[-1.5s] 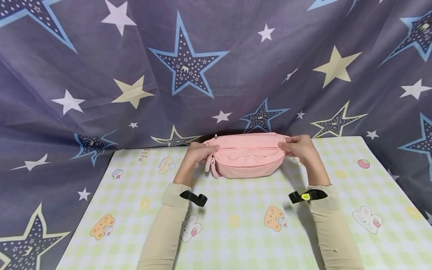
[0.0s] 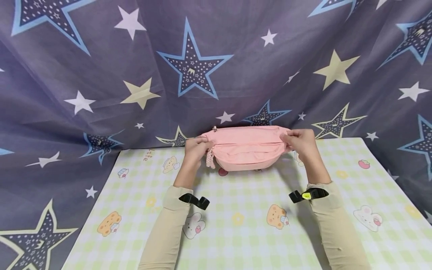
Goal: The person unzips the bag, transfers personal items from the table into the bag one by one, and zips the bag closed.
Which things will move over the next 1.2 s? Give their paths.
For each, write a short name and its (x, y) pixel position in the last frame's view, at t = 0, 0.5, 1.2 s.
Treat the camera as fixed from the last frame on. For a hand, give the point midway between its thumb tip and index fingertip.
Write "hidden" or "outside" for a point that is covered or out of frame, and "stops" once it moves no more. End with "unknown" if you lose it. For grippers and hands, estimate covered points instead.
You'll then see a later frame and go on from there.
pink waist bag: (246, 148) (230, 147) hidden
left hand: (208, 142) (192, 138) unknown
right hand: (276, 136) (259, 134) unknown

